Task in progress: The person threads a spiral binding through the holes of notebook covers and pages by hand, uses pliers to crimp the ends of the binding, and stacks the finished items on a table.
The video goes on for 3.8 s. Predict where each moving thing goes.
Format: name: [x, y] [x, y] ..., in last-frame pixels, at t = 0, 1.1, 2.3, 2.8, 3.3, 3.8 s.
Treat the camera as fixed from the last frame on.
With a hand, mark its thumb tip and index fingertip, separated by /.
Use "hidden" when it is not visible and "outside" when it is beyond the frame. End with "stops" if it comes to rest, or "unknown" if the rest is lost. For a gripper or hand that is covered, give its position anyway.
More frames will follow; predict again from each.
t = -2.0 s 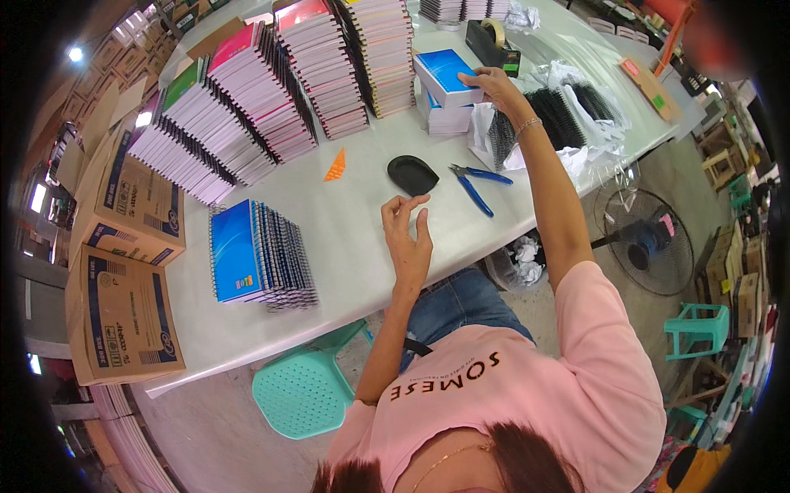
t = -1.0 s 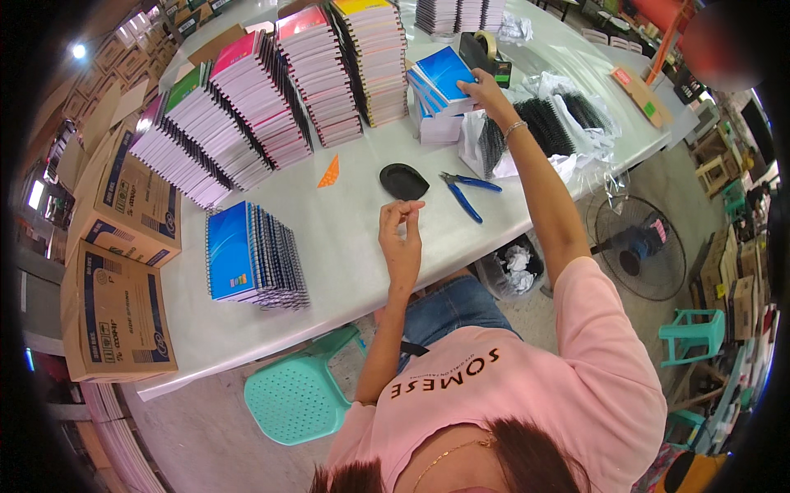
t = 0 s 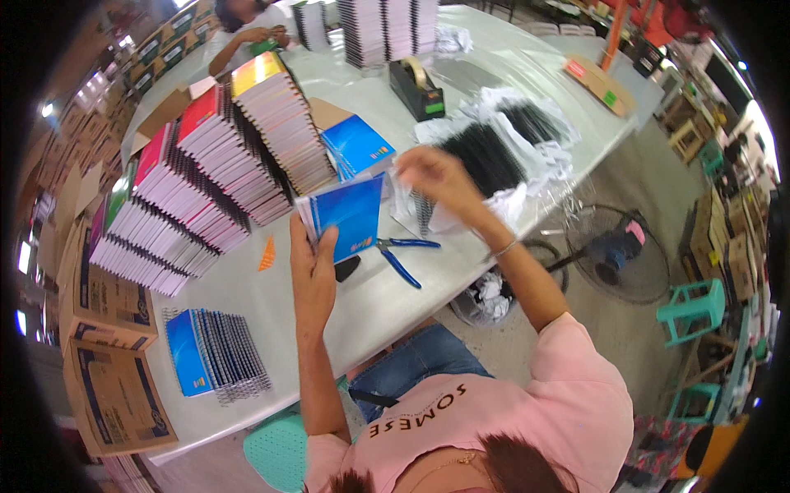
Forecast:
blue notebook: [346, 216] [319, 305] [315, 305] [314, 305] [314, 308] [312, 312]
black spiral coil: hidden hidden [361, 278] [380, 275] [378, 273] [380, 299]
left hand: [329, 230]/[321, 207] [356, 292]/[327, 295] [352, 292]/[329, 292] [341, 294]/[323, 290] [326, 299]/[289, 296] [334, 313]/[293, 302]
right hand: [408, 173]/[407, 164] [497, 96]/[492, 92] [364, 280]/[360, 278] [353, 286]/[352, 279] [346, 285]/[347, 282] [372, 291]/[359, 274]

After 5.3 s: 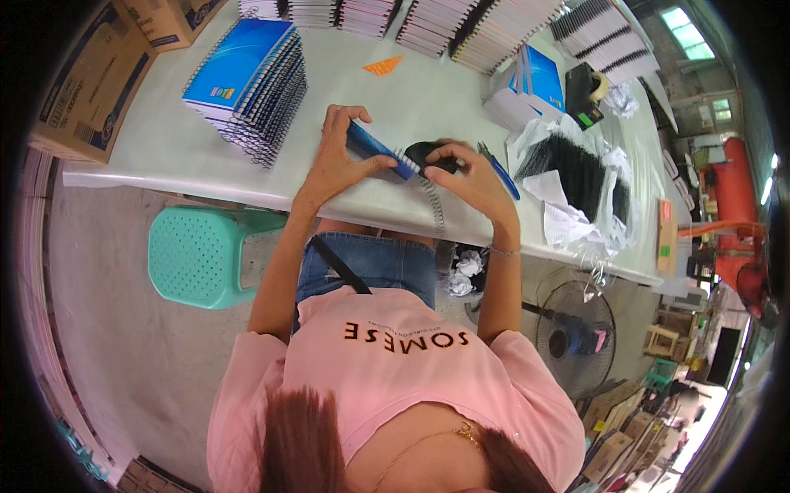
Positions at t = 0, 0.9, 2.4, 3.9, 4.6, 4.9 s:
blue notebook: [377, 149] [377, 148] [387, 161] [416, 154] [408, 155] [369, 115]
black spiral coil: [431, 192] [424, 185] [408, 176] [428, 142] [411, 138] [378, 86]
black rubber pad: [431, 157] [439, 157] [414, 157] [441, 137] stops
blue-handled pliers: [497, 170] [497, 170] [497, 170] [398, 190] [395, 203] [464, 179]
left hand: [391, 165]/[367, 119] [395, 170]/[357, 92] [397, 181]/[376, 117] [378, 153]/[383, 139] [365, 162]/[374, 145] [324, 123]/[322, 100]
right hand: [436, 174]/[429, 161] [429, 179]/[433, 164] [429, 176]/[415, 160] [382, 215]/[401, 176] [411, 193]/[386, 179] [449, 186]/[459, 162]

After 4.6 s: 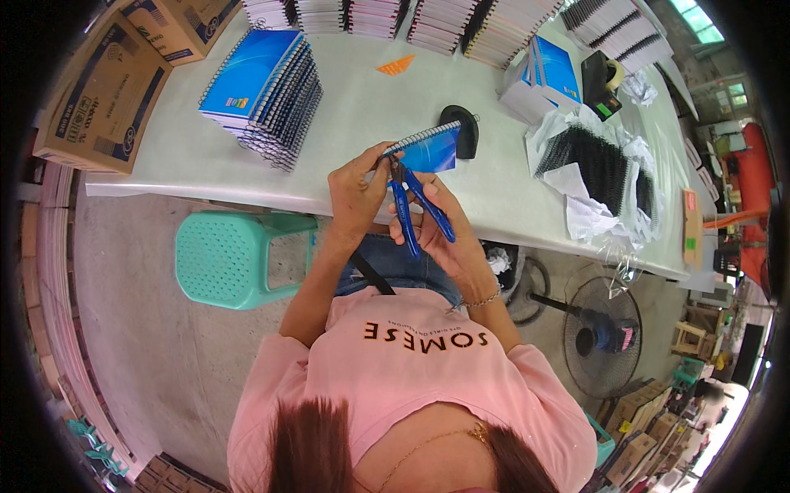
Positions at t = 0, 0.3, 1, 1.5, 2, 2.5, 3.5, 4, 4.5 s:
blue notebook: [425, 150] [380, 112] [229, 65] [254, 83] [250, 68] stops
blue notebook: [557, 69] [557, 69] [557, 69] [557, 69] [557, 69] [559, 69] [410, 144] [395, 153] [390, 152]
black spiral coil: [427, 133] [387, 83] [249, 65] [274, 84] stops
blue-handled pliers: [412, 198] [483, 172] [516, 163] stops
left hand: [383, 159]/[391, 142] [336, 123]/[333, 101] [272, 11]/[295, 7] [293, 33]/[307, 38] [304, 18]/[319, 14] [502, 122]/[514, 122] [381, 145]/[399, 132] [423, 174]/[398, 146] [426, 163]/[403, 145]
right hand: [428, 188]/[403, 175] [469, 180]/[477, 155] [529, 156]/[529, 144] [564, 121]/[565, 111] [570, 82]/[563, 89] [574, 81]/[571, 86] [627, 186]/[633, 187] [645, 183]/[645, 182] [529, 158]/[522, 142]

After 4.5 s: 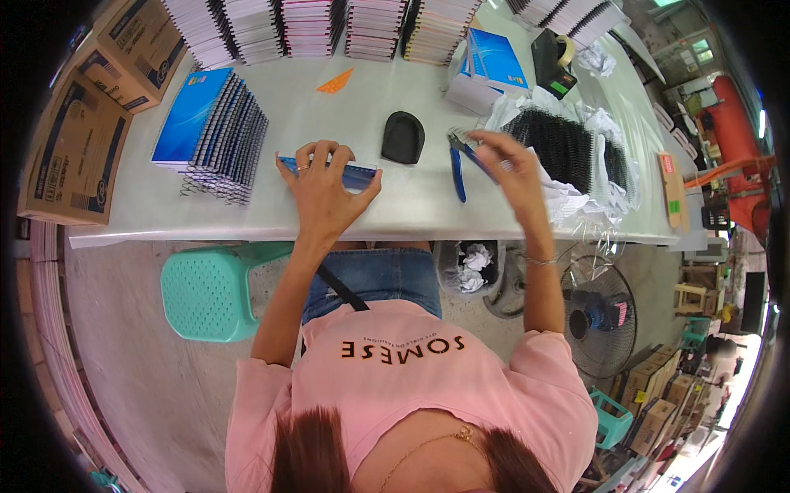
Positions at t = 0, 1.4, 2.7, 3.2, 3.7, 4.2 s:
blue notebook: [331, 173] [329, 164] [339, 179] [346, 178] [348, 180] [350, 183]
black spiral coil: [488, 150] [424, 167] [413, 206] [396, 187] [392, 188] [379, 182]
black rubber pad: [402, 137] [402, 137] [394, 166] [396, 156] [387, 153] [376, 156]
left hand: [376, 175]/[350, 162] [354, 162]/[318, 133] [361, 185]/[330, 147] [366, 190]/[324, 133] [367, 189]/[326, 129] [368, 193]/[333, 132]
right hand: [478, 152]/[469, 137] [393, 158]/[391, 158] [410, 187]/[406, 173] [407, 173]/[406, 164] [402, 170]/[397, 161] [395, 169]/[389, 161]

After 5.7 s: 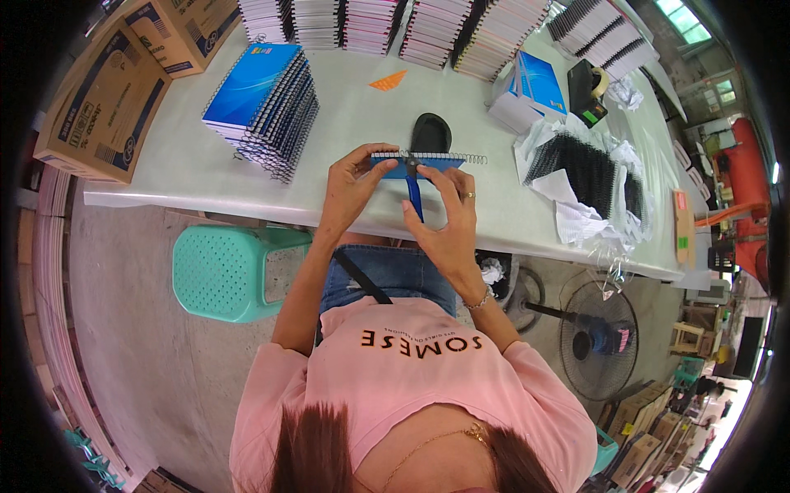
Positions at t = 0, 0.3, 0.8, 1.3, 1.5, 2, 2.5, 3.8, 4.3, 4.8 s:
blue notebook: [417, 165] [419, 165] [420, 162] [365, 114] [256, 60] [253, 79] [246, 82] stops
blue notebook: [542, 83] [542, 83] [542, 83] [542, 83] [542, 83] [542, 83] [551, 83] [398, 183] [387, 185] [389, 181]
black spiral coil: [430, 157] [429, 155] [427, 149] [368, 87] [226, 38] [226, 74] stops
blue-handled pliers: [421, 186] [402, 192] [396, 191] [454, 178] [483, 161] [489, 163] stops
left hand: [390, 165]/[392, 151] [390, 164]/[394, 148] [376, 169]/[393, 150] [334, 117]/[329, 95] [216, 60]/[208, 56] [213, 96]/[209, 100] [233, 95]/[221, 93] [384, 188]/[396, 174] [382, 192]/[393, 178] [422, 199]/[397, 176]
right hand: [406, 207]/[421, 170] [392, 214]/[402, 178] [386, 216]/[397, 182] [445, 193]/[449, 171] [477, 168]/[482, 151] [561, 112]/[566, 104] [557, 97]/[557, 103] [616, 181]/[615, 179] [637, 173]/[643, 168] [615, 134]/[613, 131]

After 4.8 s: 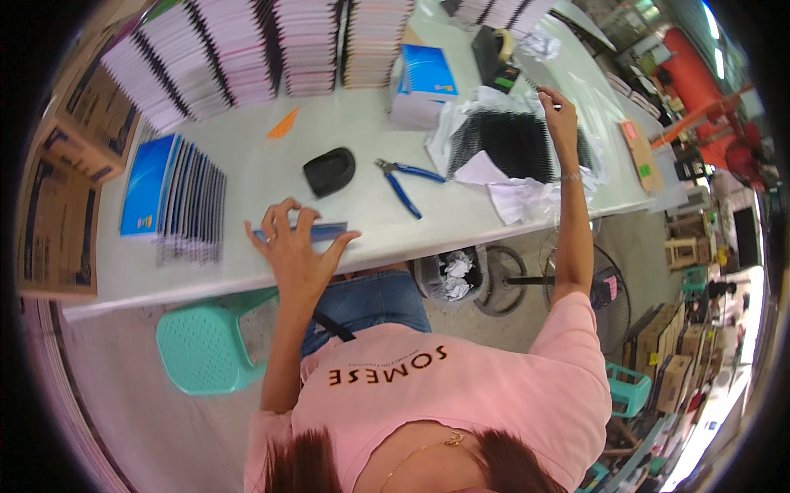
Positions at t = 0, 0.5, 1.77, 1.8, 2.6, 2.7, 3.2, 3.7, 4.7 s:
black spiral coil: [541, 95] [383, 205] [389, 200] [389, 197] [371, 237] [379, 240] [387, 242] [369, 234] [371, 233]
black rubber pad: [330, 171] [330, 171] [330, 171] [330, 171] [346, 214] [348, 203] [368, 195] [363, 198] [349, 191]
left hand: [349, 234]/[316, 220] [351, 221]/[322, 214] [331, 215]/[295, 197] [328, 214]/[288, 196] [322, 233]/[280, 211] [322, 232]/[279, 210] [329, 235]/[288, 206] [333, 237]/[291, 198] [323, 232]/[298, 192]
right hand: [539, 94]/[538, 91] [375, 213]/[367, 201] [353, 205]/[355, 200] [352, 204]/[355, 199] [365, 225]/[357, 211] [368, 226]/[362, 212] [383, 201]/[364, 195] [374, 217]/[365, 200] [369, 172]/[355, 194]

